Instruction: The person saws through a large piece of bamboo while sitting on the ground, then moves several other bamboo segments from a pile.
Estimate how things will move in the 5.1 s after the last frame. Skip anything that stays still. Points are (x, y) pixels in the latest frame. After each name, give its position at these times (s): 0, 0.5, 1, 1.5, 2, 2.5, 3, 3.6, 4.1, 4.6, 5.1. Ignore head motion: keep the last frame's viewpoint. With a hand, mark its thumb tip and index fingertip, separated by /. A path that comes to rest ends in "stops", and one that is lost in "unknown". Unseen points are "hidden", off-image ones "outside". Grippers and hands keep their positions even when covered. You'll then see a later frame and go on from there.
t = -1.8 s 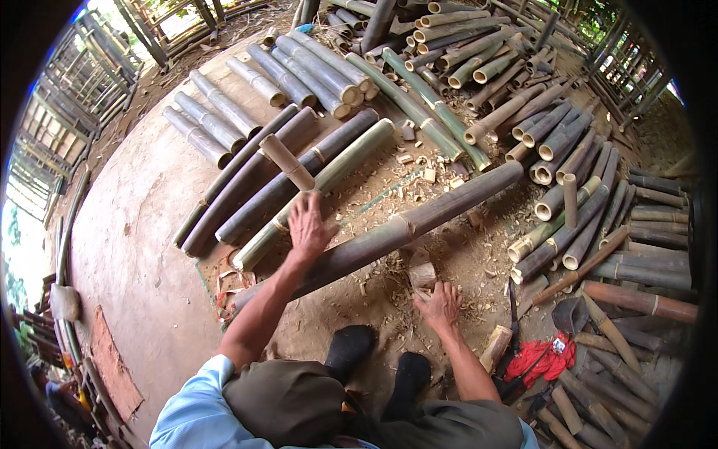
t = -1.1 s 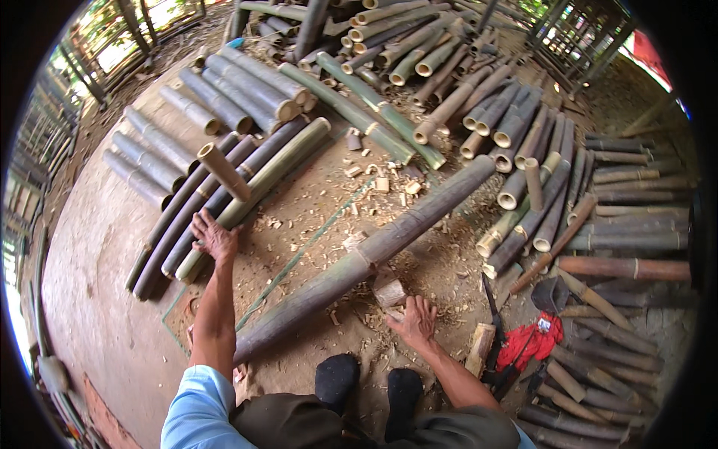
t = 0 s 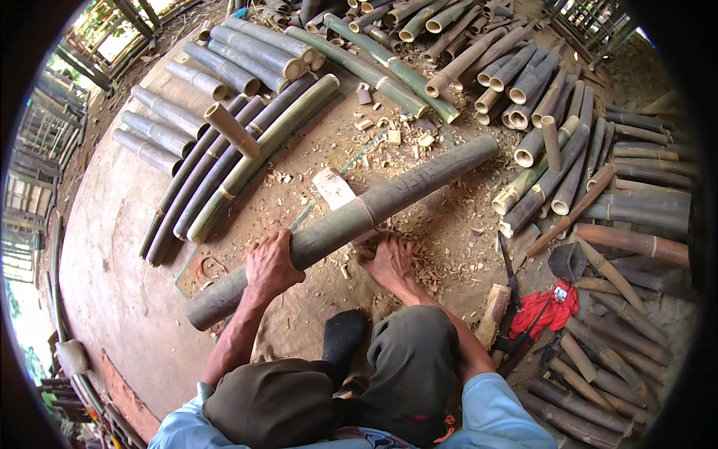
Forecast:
large gray-green bamboo pole: (353, 219) (365, 206) (373, 198) (384, 191) (384, 188) (383, 193) (372, 207) (372, 210) (367, 210) (373, 211) (378, 211)
hand saw with orange handle: hidden (516, 399) (516, 399) (516, 399) (499, 433) (549, 441) (460, 320) (423, 283) (412, 279) (413, 279) (395, 217)
left hand: (299, 271)/(290, 240) (311, 261)/(301, 222) (312, 210)/(318, 168) (360, 220)/(338, 188) (365, 218)/(346, 189) (367, 223)/(348, 190) (363, 231)/(348, 200) (371, 236)/(354, 203) (375, 213)/(356, 197) (377, 203)/(356, 199) (379, 205)/(361, 203)
right hand: (362, 257)/(382, 241) (426, 321)/(407, 316) (461, 377)/(462, 364) (421, 417)/(436, 414) (451, 429)/(450, 428) (487, 429)/(495, 424) (469, 364)/(476, 329) (450, 330)/(453, 298) (443, 324)/(446, 294) (431, 323)/(440, 291) (411, 266)/(420, 239)

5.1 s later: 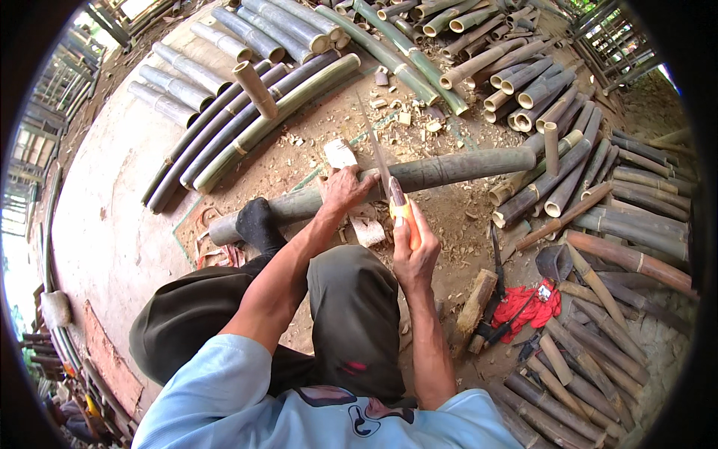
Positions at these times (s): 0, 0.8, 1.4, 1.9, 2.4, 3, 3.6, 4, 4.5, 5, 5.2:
large gray-green bamboo pole: (372, 183) (372, 183) (360, 183) (362, 186) (362, 181) (360, 178) (358, 178) (353, 175) (361, 178) stops
hand saw with orange handle: (390, 182) (389, 182) (395, 245) (402, 270) (396, 244) (376, 187) (397, 268) (386, 248) (399, 276) (395, 257) (377, 193)
left hand: (375, 177)/(357, 175) (368, 207)/(360, 175) (358, 203)/(351, 174) (356, 204)/(345, 176) (357, 206)/(348, 177) (358, 198)/(349, 171) (356, 196)/(343, 170) (353, 197)/(340, 171) (354, 198)/(346, 171) stops
right hand: (400, 230)/(410, 207) (399, 217)/(412, 197) (408, 280)/(414, 256) (413, 300)/(416, 277) (410, 284)/(416, 261) (390, 228)/(402, 205) (410, 300)/(422, 274) (400, 282)/(413, 254) (410, 301)/(421, 275) (414, 288)/(417, 262) (394, 231)/(402, 208)

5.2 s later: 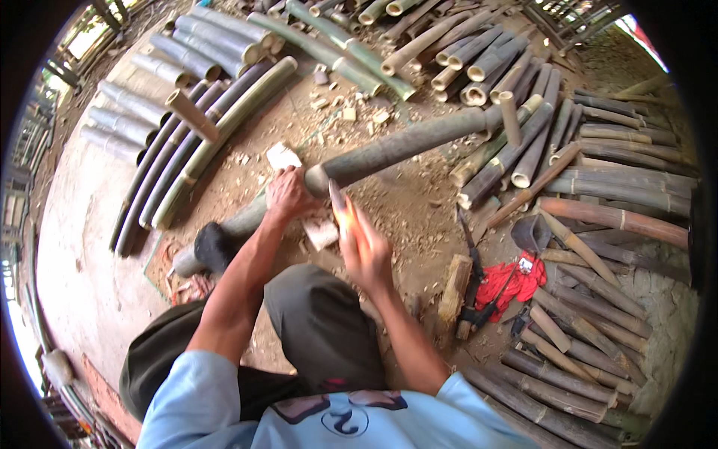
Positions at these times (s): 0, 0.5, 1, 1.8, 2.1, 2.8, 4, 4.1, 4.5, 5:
hand saw with orange handle: (335, 196) (359, 242) (369, 278) (346, 212) (346, 202) (367, 272) (334, 180) (348, 223) (336, 185) (340, 201)
right hand: (356, 238)/(362, 211) (373, 276)/(374, 249) (389, 311)/(390, 283) (359, 254)/(363, 229) (367, 249)/(369, 228) (385, 307)/(388, 277) (348, 220)/(352, 198) (363, 266)/(365, 241) (358, 229)/(359, 210) (353, 246)/(357, 224)

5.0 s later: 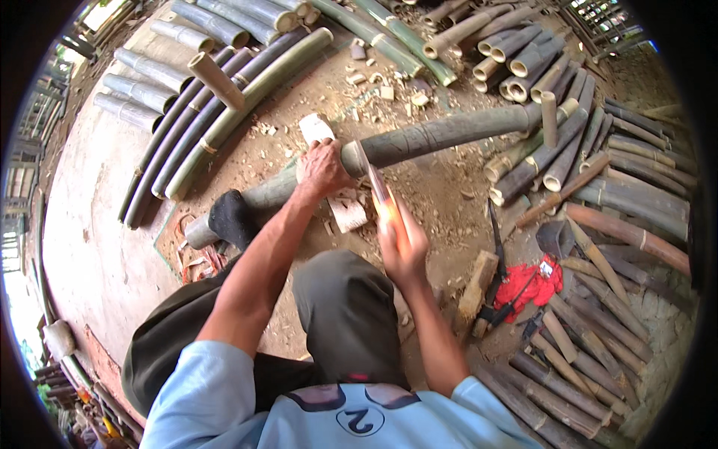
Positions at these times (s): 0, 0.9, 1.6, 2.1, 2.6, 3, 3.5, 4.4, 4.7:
hand saw with orange handle: (377, 185) (369, 161) (411, 287) (411, 285) (408, 280) (400, 252) (397, 258) (380, 203) (379, 176)
right hand: (387, 235)/(392, 211) (383, 202)/(382, 184) (417, 320)/(426, 292) (422, 322)/(428, 297) (415, 317)/(423, 290) (410, 296)/(416, 271) (405, 294)/(414, 268) (393, 243)/(393, 230) (391, 223)/(392, 223)

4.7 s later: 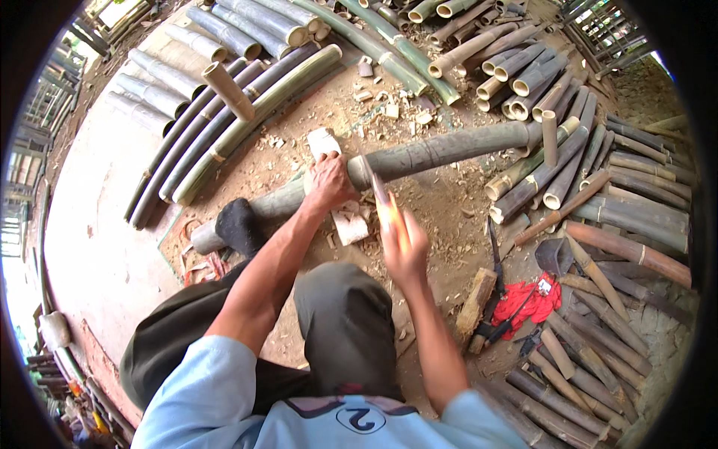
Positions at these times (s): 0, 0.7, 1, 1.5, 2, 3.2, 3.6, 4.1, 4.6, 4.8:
hand saw with orange handle: (379, 191) (389, 246) (391, 230) (393, 203) (375, 172) (378, 209) (385, 221) (405, 290) (403, 299) (385, 193)
right hand: (389, 236)/(390, 236) (398, 282)/(398, 269) (403, 270)/(404, 258) (406, 234)/(410, 241) (388, 213)/(391, 212) (386, 246)/(391, 228) (389, 254)/(395, 235) (418, 331)/(417, 311) (416, 332)/(420, 309) (389, 237)/(392, 235)

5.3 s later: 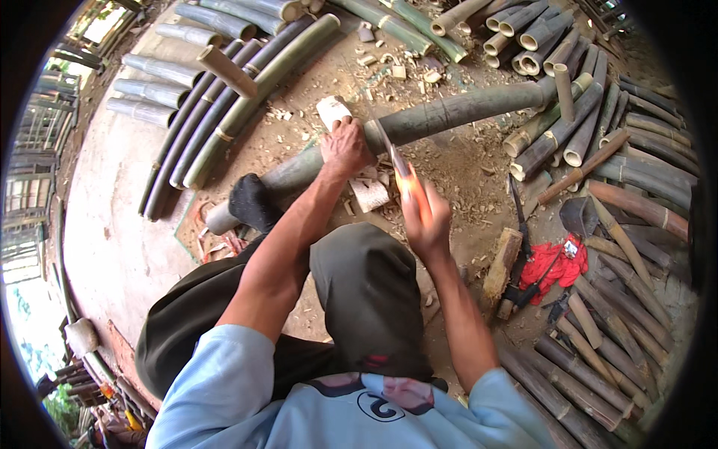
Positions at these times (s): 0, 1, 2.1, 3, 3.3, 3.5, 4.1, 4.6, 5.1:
large gray-green bamboo pole: (375, 136) (372, 134) (387, 124) (387, 131) (368, 123) (386, 128) (374, 127) (376, 125) (354, 136)
hand saw with orange handle: (396, 159) (402, 181) (371, 133) (390, 158) (414, 238) (380, 145) (372, 150) (372, 156) (389, 198)
left hand: (365, 161)/(354, 135) (366, 158)/(355, 130) (412, 143)/(400, 109) (409, 136)/(396, 111) (395, 129)/(381, 108) (408, 133)/(395, 108) (401, 132)/(388, 110) (403, 134)/(389, 113) (408, 141)/(396, 125)
right hand: (407, 205)/(409, 198) (413, 218)/(414, 202) (376, 190)/(393, 163) (394, 215)/(403, 197) (418, 280)/(429, 252) (384, 196)/(391, 184) (379, 212)/(389, 196) (383, 213)/(393, 192) (405, 252)/(414, 224)

